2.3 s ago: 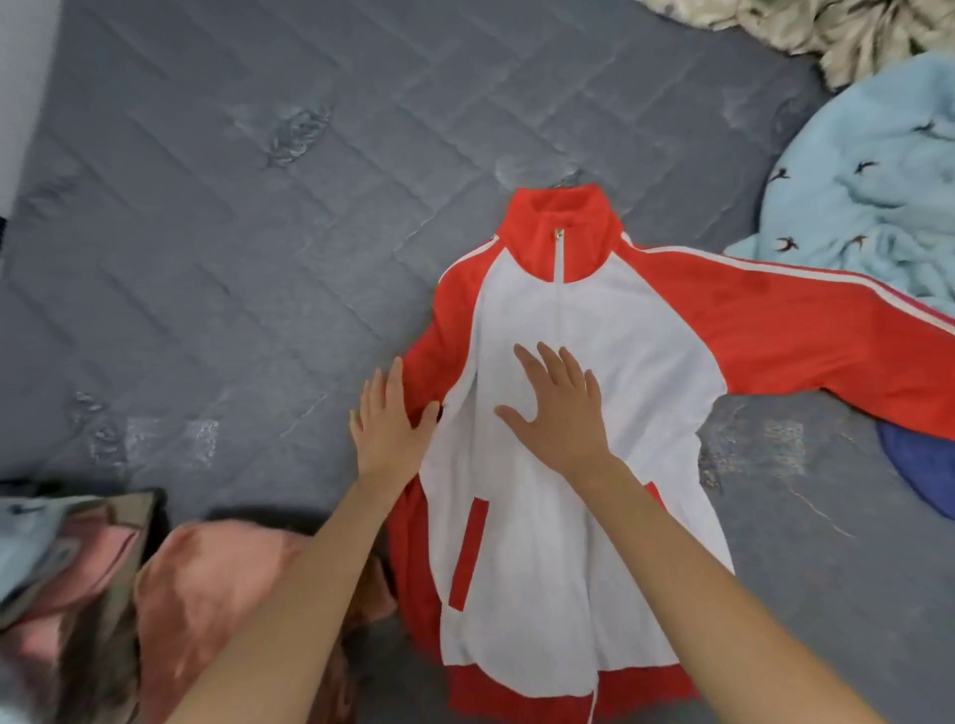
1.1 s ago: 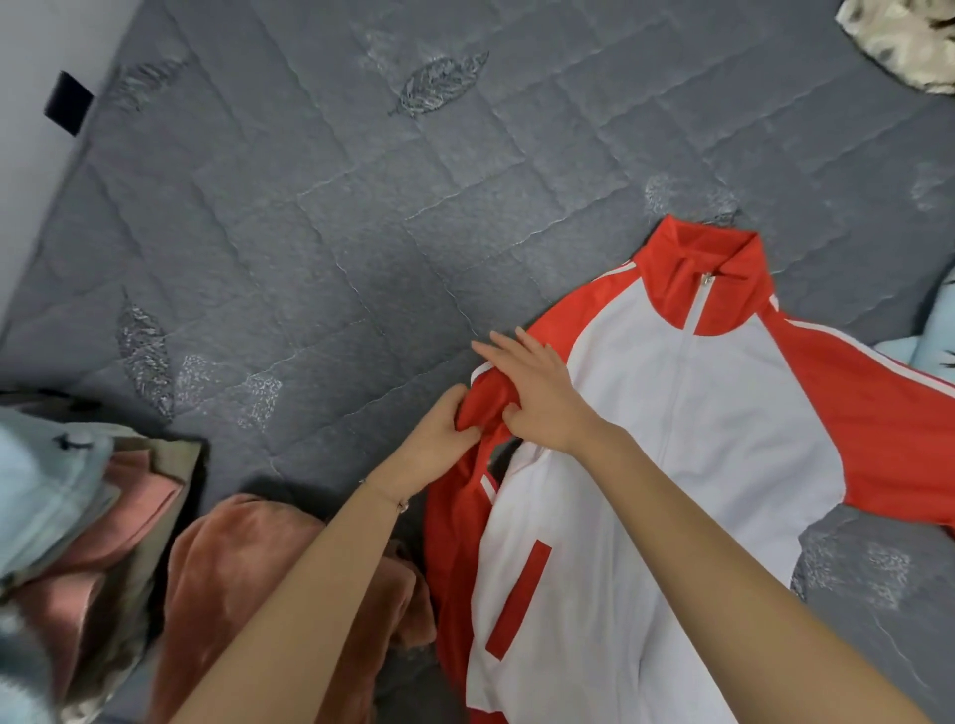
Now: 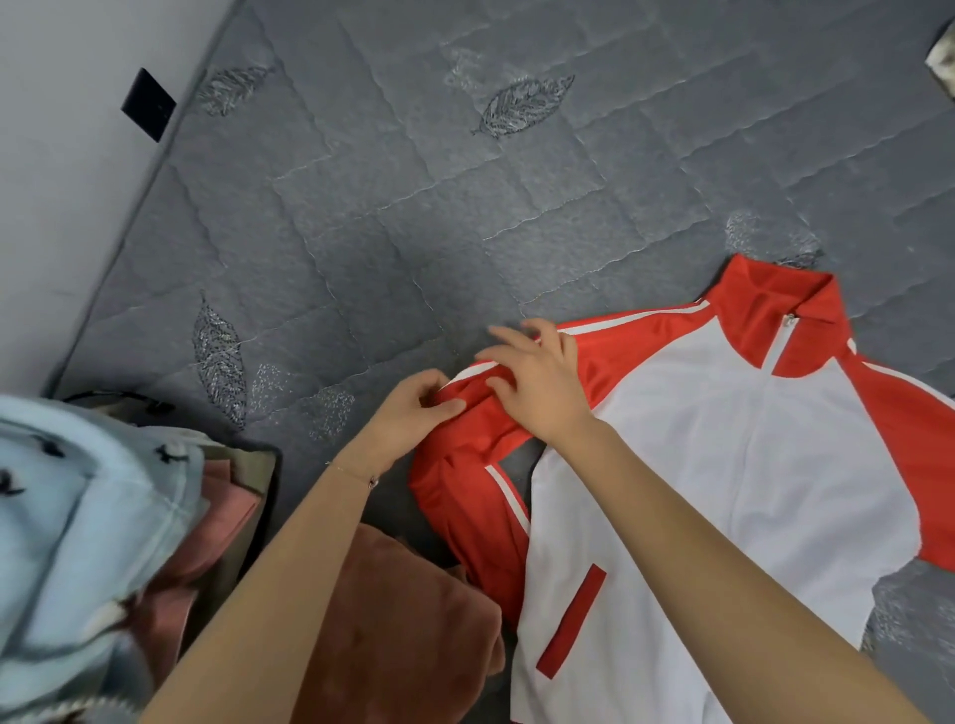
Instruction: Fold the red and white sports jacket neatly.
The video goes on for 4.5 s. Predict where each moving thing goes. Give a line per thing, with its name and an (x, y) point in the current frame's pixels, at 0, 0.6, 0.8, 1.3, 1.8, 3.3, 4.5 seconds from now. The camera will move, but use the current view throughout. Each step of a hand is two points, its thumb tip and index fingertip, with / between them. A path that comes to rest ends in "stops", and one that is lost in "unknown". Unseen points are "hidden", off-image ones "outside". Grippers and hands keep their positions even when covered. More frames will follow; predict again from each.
red and white sports jacket: (716, 515) (712, 513) (707, 515) (710, 517) (739, 528) (699, 532) (746, 512)
left hand: (461, 403)/(451, 406) (376, 382)/(364, 381) (388, 397)/(355, 395) (318, 408)/(311, 395) (425, 348)/(426, 339) (800, 476)/(812, 433) outside
right hand: (495, 376)/(479, 354) (467, 336)/(457, 316) (397, 374)/(378, 336) (442, 336)/(430, 328) (443, 383)/(443, 355) (876, 473)/(906, 445) outside

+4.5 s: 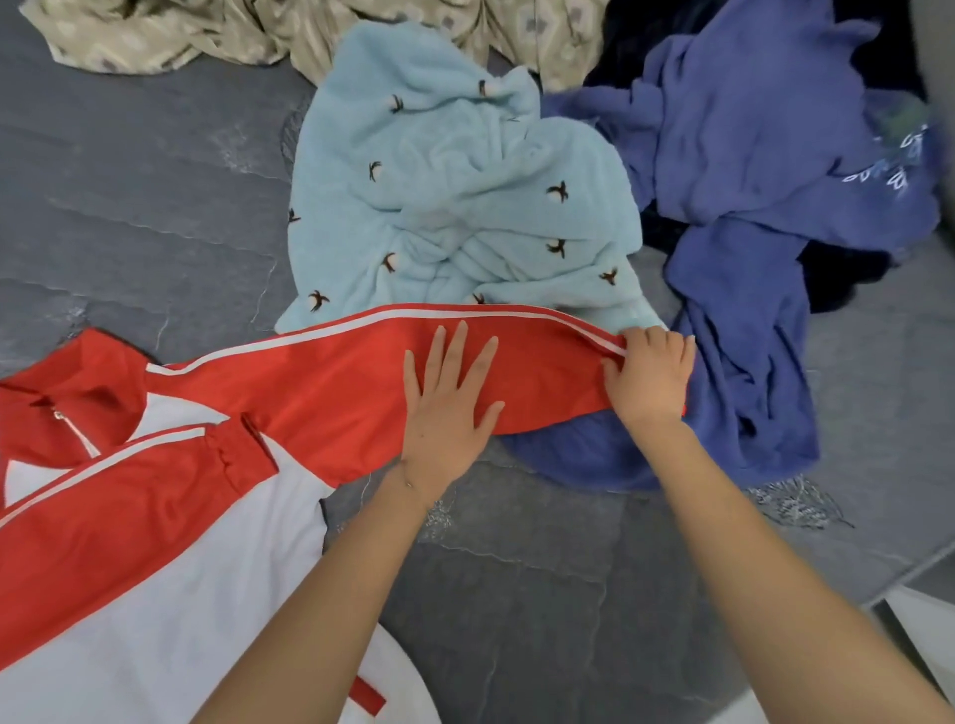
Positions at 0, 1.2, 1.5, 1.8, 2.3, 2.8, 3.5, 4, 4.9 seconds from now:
red and white sports jacket: (157, 605) (208, 611) (206, 609) (189, 620) (189, 620) (191, 636) outside outside outside
left hand: (496, 398)/(488, 337) outside outside outside outside outside outside outside outside
right hand: (614, 356)/(627, 340) (158, 553)/(166, 485) (134, 575)/(142, 503) (103, 624)/(110, 543) outside/(201, 673) outside/(380, 700) outside outside (137, 581)/(129, 587)

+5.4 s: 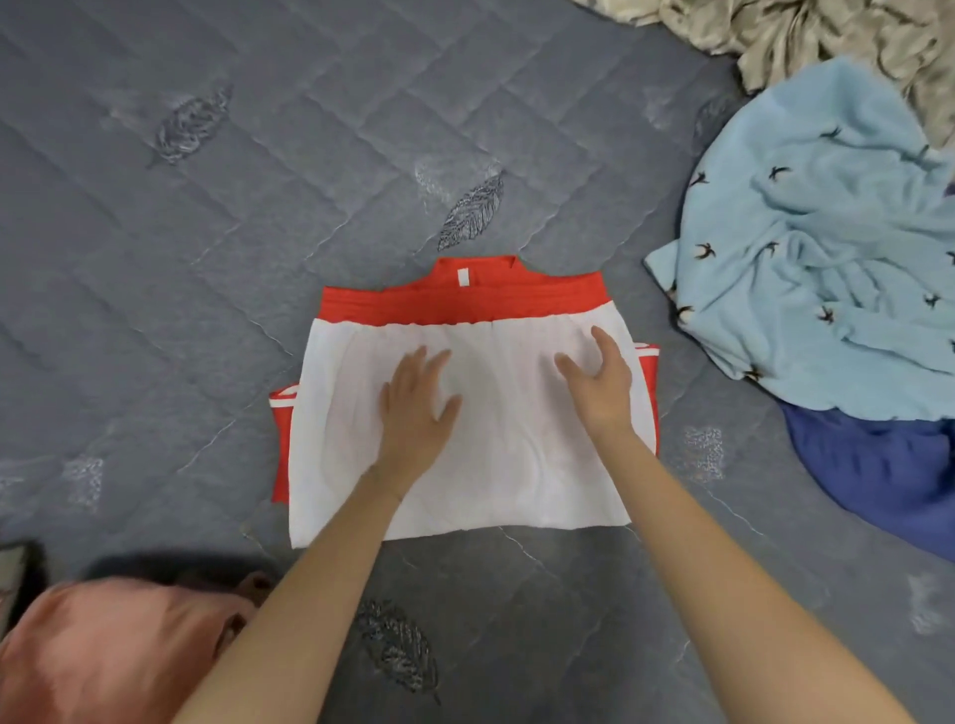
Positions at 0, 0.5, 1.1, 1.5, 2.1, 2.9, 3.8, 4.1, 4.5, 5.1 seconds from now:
red and white sports jacket: (470, 406) (469, 407) (420, 411) (374, 405) (389, 409) (429, 465) (422, 518) (380, 591) outside (104, 696)
left hand: (455, 391)/(440, 348) (503, 426)/(474, 363) (419, 392)/(432, 380) (296, 406)/(316, 397) (332, 445)/(299, 441) (374, 422)/(312, 370) (341, 516)/(314, 456) (238, 627)/(212, 552) outside outside
right hand: (558, 353)/(594, 329) (589, 383)/(625, 374) (487, 370)/(484, 352) (341, 413)/(340, 379) (415, 405)/(440, 382) (490, 441)/(508, 437) (460, 551)/(471, 503) (440, 657)/(454, 571) outside outside/(111, 723)

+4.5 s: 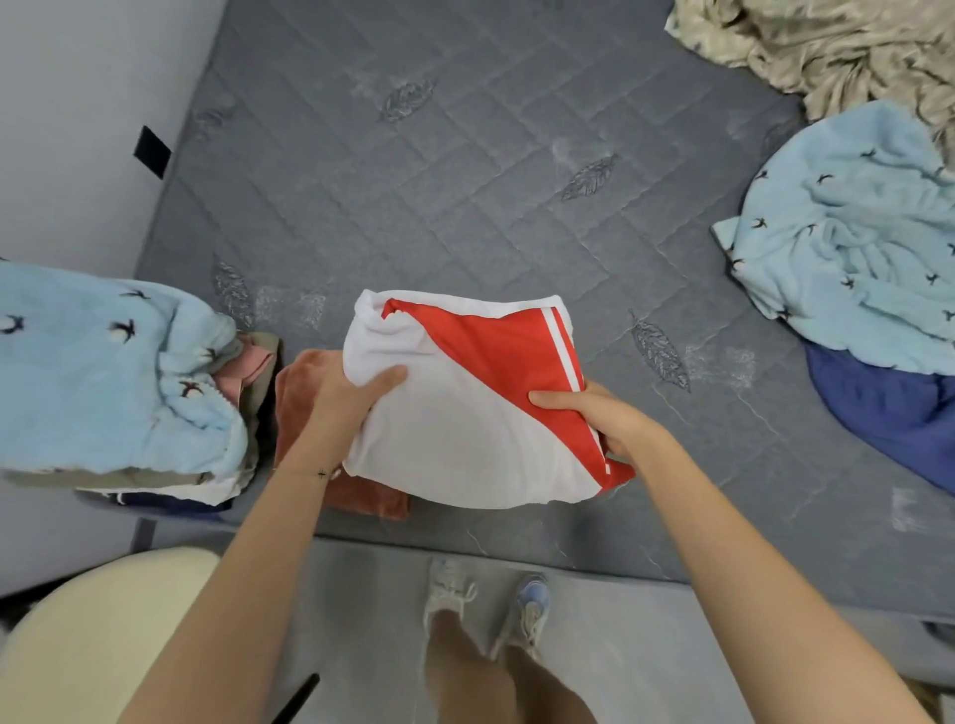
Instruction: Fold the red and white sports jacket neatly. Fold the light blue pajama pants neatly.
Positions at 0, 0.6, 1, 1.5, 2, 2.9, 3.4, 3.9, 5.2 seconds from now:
red and white sports jacket: (475, 400) (353, 388) (361, 408) (361, 415) (357, 408) stops
light blue pajama pants: (851, 239) (851, 239) (851, 239) (851, 239) (851, 239) (851, 239) (851, 239) (851, 239) (821, 250)
left hand: (404, 364)/(382, 337) (279, 349)/(259, 329) (294, 381)/(275, 354) (288, 388)/(255, 356) (335, 388)/(305, 342) (868, 496)/(842, 393) outside outside (806, 287)/(785, 258)
right hand: (528, 401)/(528, 386) (365, 384)/(399, 366) (383, 387)/(409, 390) (385, 405)/(424, 402) (378, 429)/(437, 380) (916, 555)/outside outside outside (903, 304)/(933, 266)

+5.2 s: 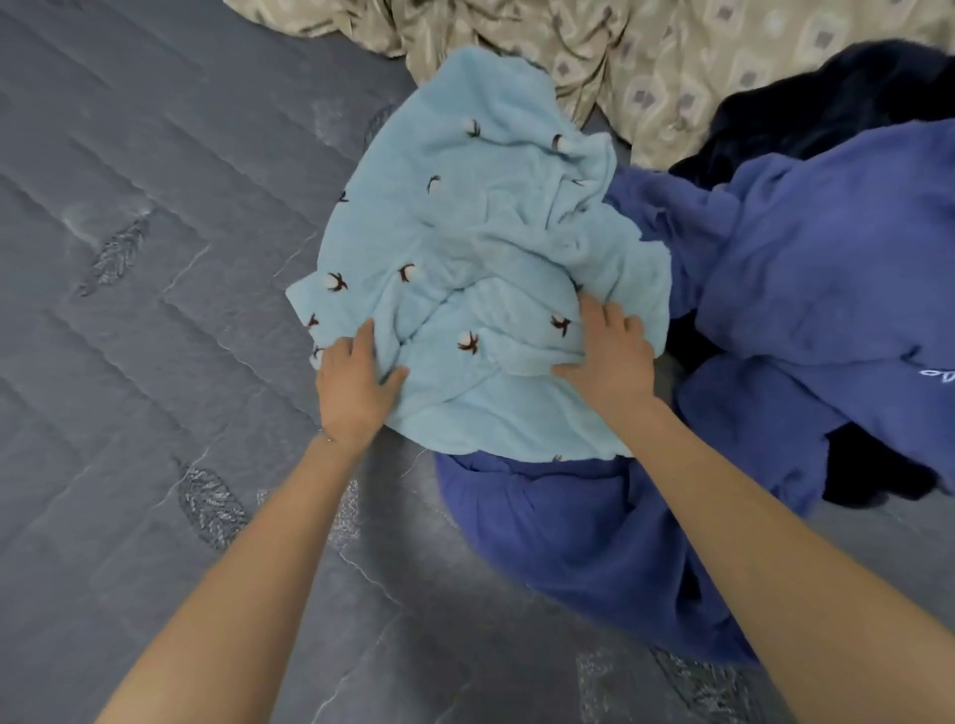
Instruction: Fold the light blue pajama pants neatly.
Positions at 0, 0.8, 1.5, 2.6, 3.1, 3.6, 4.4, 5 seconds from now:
light blue pajama pants: (485, 276) (233, 489) outside outside outside (85, 615) (57, 648) (41, 675)

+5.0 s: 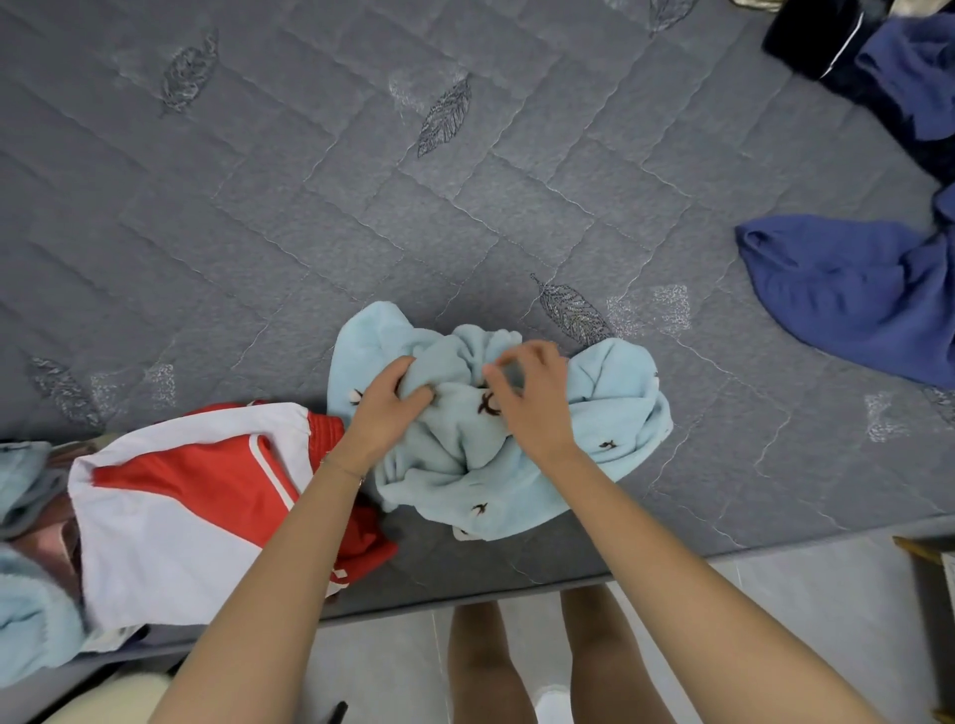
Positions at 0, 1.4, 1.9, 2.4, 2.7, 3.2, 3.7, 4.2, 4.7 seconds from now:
light blue pajama pants: (489, 425) (486, 431) (478, 433) (440, 451) (417, 471) (386, 498) (303, 619) (286, 525) (98, 363)
left hand: (430, 386)/(429, 383) (349, 362)/(373, 359) (352, 367)/(361, 379) (234, 303)/(221, 363) (157, 267)/(124, 344) outside unknown
right hand: (481, 370)/(496, 371) (445, 410)/(471, 396) (453, 404)/(498, 403) (407, 418)/(452, 417) (400, 424)/(454, 398) (396, 407)/(437, 275) (300, 493)/(273, 446) (445, 349)/(530, 329) unknown

